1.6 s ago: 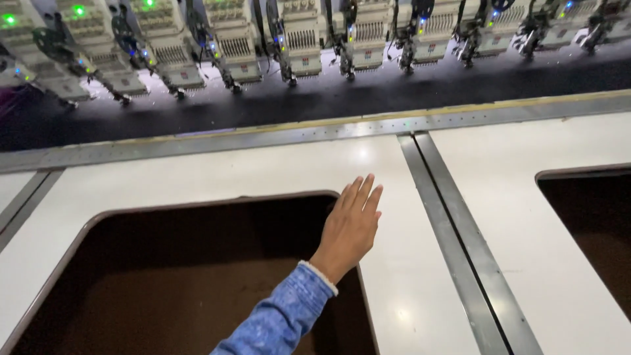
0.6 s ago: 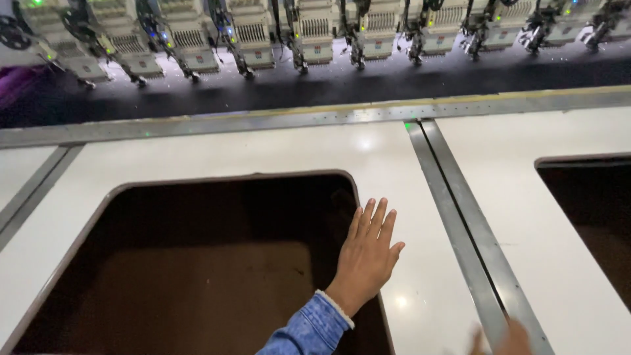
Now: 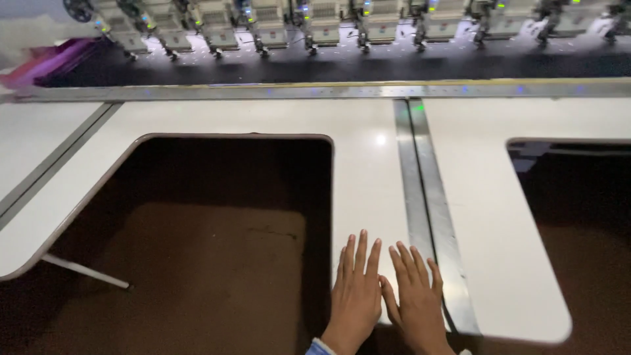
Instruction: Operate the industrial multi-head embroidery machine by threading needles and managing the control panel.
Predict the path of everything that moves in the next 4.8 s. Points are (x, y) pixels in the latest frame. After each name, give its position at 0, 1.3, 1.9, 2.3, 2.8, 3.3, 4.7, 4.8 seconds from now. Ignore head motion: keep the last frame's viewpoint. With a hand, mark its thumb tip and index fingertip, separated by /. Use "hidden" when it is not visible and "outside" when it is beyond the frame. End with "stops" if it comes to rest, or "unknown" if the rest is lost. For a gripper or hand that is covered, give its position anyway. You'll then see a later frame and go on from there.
left hand: (377, 276)/(378, 241) outside outside (441, 333)/(451, 330) (435, 332)/(446, 330) (450, 331)/(455, 322) (406, 149)/(412, 132) (415, 154)/(426, 136)
right hand: (383, 279)/(390, 251) outside outside (455, 351)/(478, 344) (457, 345)/(471, 335) (461, 344)/(468, 321) (410, 138)/(422, 114) (421, 134)/(434, 113)

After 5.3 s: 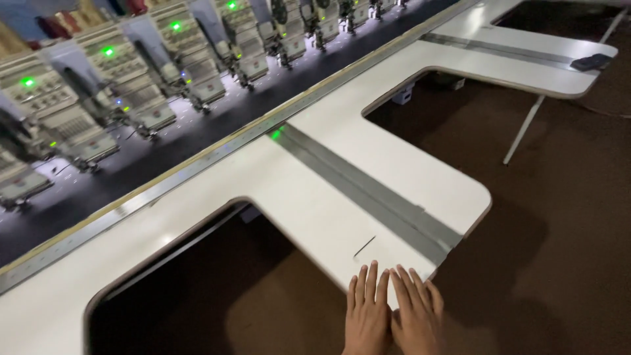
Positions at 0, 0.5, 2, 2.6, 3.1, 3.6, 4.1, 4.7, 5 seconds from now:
left hand: (388, 305)/(386, 271) (430, 257)/(417, 229) (396, 140)/(381, 131) (349, 91)/(334, 83) (336, 111)/(329, 109) (330, 106)/(328, 109) (327, 98)/(326, 100) (324, 96)/(329, 103) (320, 99)/(324, 105)
right hand: (394, 310)/(391, 273) (444, 255)/(441, 229) (400, 141)/(389, 124) (352, 91)/(346, 75) (340, 112)/(333, 109) (328, 104)/(327, 102) (330, 100)/(329, 100) (324, 96)/(322, 93) (326, 99)/(324, 98)

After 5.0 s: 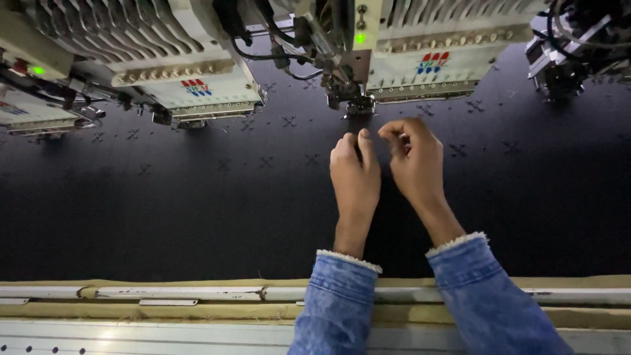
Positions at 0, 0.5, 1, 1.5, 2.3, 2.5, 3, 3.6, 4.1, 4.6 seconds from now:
left hand: (363, 136)/(366, 150) (377, 160)/(373, 160) (357, 264)/(351, 241) outside/(312, 325) outside outside outside outside outside outside
right hand: (388, 134)/(383, 132) (387, 164)/(379, 151) (359, 266)/(367, 235) (327, 353)/(323, 321) outside outside outside outside outside outside

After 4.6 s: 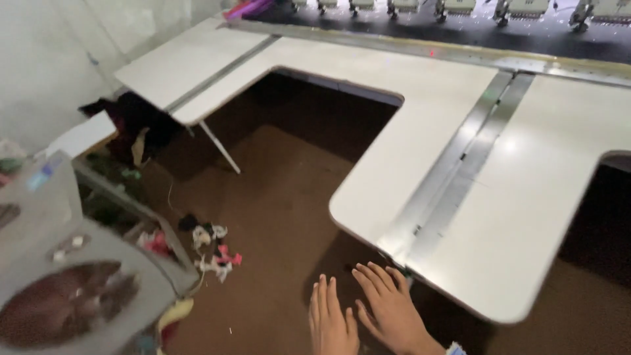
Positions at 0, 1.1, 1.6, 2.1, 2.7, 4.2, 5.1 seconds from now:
left hand: (348, 312)/(333, 281) (329, 241)/(341, 216) (419, 132)/(426, 116) (482, 79)/(483, 70) (487, 68)/(488, 69) (492, 53)/(495, 52) (490, 64)/(493, 65)
right hand: (359, 304)/(355, 274) (345, 248)/(361, 224) (425, 135)/(439, 121) (486, 74)/(494, 66) (493, 69)/(497, 69) (501, 46)/(504, 43) (490, 71)/(494, 57)

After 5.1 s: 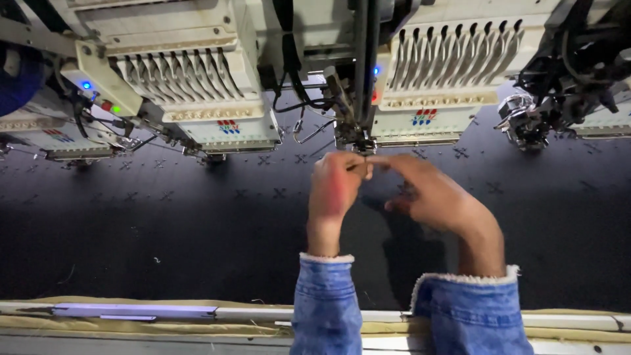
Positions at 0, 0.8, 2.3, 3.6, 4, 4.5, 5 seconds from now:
thin embroidery thread: (368, 161) (387, 150) (387, 142) (379, 144) (382, 141) stops
left hand: (370, 166)/(376, 165) (378, 155)/(380, 163) (377, 148)/(382, 155) (373, 147)/(379, 159) (375, 146)/(383, 151) stops
right hand: (386, 201)/(373, 155) (392, 146)/(392, 148) (398, 132)/(398, 131) (386, 139)/(388, 139) (395, 136)/(393, 138) stops

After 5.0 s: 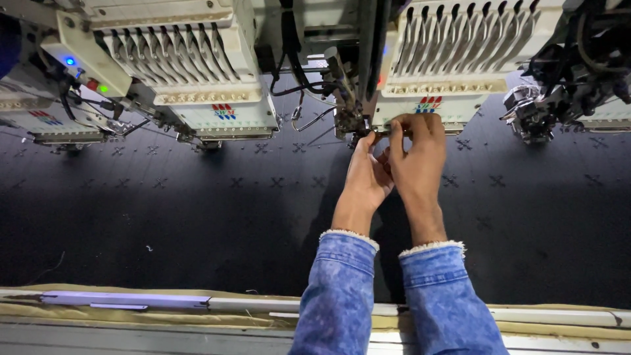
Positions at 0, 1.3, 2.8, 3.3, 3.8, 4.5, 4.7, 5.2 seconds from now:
thin embroidery thread: (385, 128) (387, 186) (391, 176) (374, 173) (374, 164) (370, 151) (375, 148) (377, 141)
left hand: (373, 131)/(380, 138) (379, 167)/(381, 164) (388, 146)/(381, 146) (375, 165)/(380, 160) (367, 156)/(369, 169) (357, 147)/(354, 153) (364, 151)/(362, 152) (368, 162)/(370, 137)
right hand: (397, 120)/(397, 121) (405, 213)/(395, 215) (411, 214)/(402, 206) (380, 186)/(373, 182) (383, 170)/(378, 167) (386, 156)/(386, 157) (385, 147)/(388, 150) (382, 146)/(384, 148)

